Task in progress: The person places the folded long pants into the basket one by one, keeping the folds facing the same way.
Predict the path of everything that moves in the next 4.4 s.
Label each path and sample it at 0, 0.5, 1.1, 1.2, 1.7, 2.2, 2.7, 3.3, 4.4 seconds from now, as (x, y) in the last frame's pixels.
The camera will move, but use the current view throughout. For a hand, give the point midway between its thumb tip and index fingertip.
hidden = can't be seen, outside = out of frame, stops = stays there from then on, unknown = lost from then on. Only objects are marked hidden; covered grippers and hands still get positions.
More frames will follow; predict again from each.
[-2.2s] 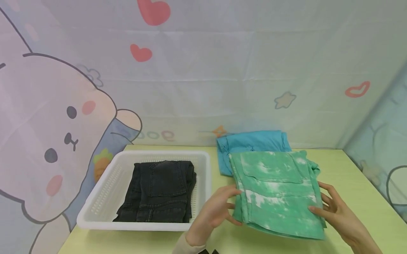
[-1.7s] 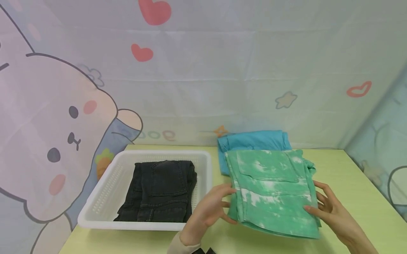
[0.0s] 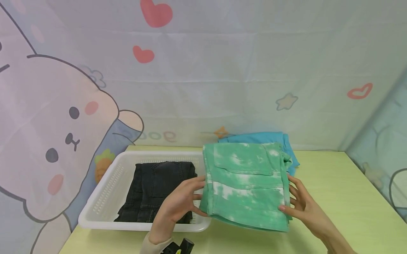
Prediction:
green tie-dye folded pants: (247, 185) (239, 183) (228, 181) (227, 179) (222, 178) (217, 179) (212, 180) (207, 180) (193, 180)
left hand: (207, 176) (197, 174) (188, 172) (187, 172) (182, 172) (178, 173) (173, 174) (168, 174) (156, 174)
right hand: (277, 185) (269, 183) (260, 179) (259, 179) (253, 178) (248, 178) (243, 178) (237, 178) (224, 178)

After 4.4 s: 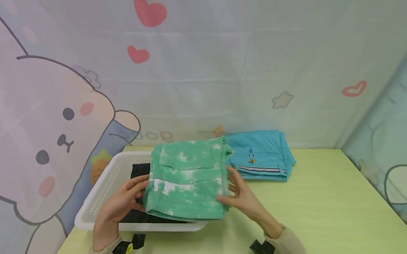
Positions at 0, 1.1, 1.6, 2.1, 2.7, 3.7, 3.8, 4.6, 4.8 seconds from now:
green tie-dye folded pants: (189, 180) (184, 183) (179, 184) (177, 184) (171, 181) (165, 180) (164, 180) (158, 184) (157, 184)
left hand: (152, 174) (153, 179) (150, 181) (149, 181) (144, 180) (139, 180) (138, 180) (132, 183) (130, 184)
right hand: (219, 177) (212, 181) (207, 182) (204, 181) (199, 180) (193, 179) (192, 179) (186, 181) (186, 182)

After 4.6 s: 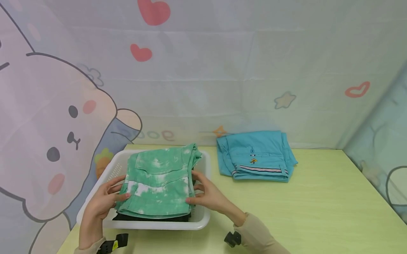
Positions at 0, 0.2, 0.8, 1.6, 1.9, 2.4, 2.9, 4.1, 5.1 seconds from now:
left hand: (132, 181) (131, 182) (128, 183) (128, 184) (127, 184) (127, 185) (127, 183) (134, 180) (136, 191)
right hand: (187, 180) (187, 181) (184, 184) (184, 187) (184, 187) (185, 186) (185, 185) (184, 181) (179, 190)

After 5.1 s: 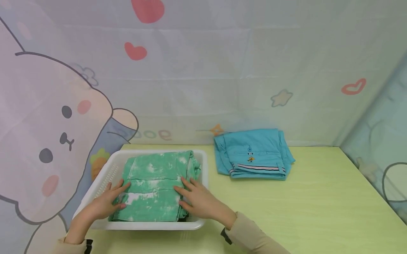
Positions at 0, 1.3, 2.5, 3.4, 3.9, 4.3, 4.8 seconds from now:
left hand: (133, 192) (136, 195) (133, 194) (145, 185) (165, 186) (174, 190) (189, 194)
right hand: (177, 190) (179, 196) (179, 195) (188, 192) (194, 194) (198, 195) (204, 191)

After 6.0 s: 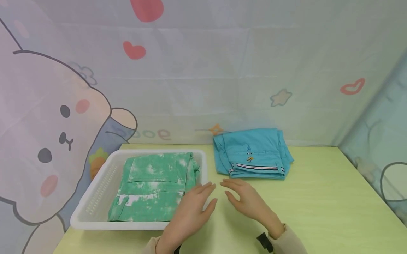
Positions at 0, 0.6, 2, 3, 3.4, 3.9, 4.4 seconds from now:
left hand: (214, 188) (231, 185) (243, 171) (236, 166) (232, 167) (225, 169) (221, 171)
right hand: (220, 184) (237, 181) (257, 172) (268, 169) (274, 170) (280, 167) (282, 166)

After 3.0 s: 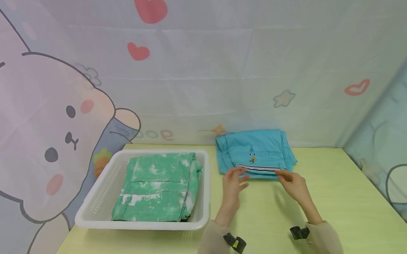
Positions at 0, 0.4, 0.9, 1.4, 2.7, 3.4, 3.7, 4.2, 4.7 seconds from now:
blue folded pants: (256, 154) (256, 154) (256, 154) (256, 154) (256, 154) (255, 155) (255, 155) (256, 157) (258, 163)
left hand: (238, 166) (234, 168) (228, 170) (223, 172) (221, 168) (229, 168) (230, 168) (230, 172) (232, 179)
right hand: (271, 170) (277, 171) (283, 169) (285, 168) (284, 163) (281, 165) (278, 165) (279, 168) (283, 172)

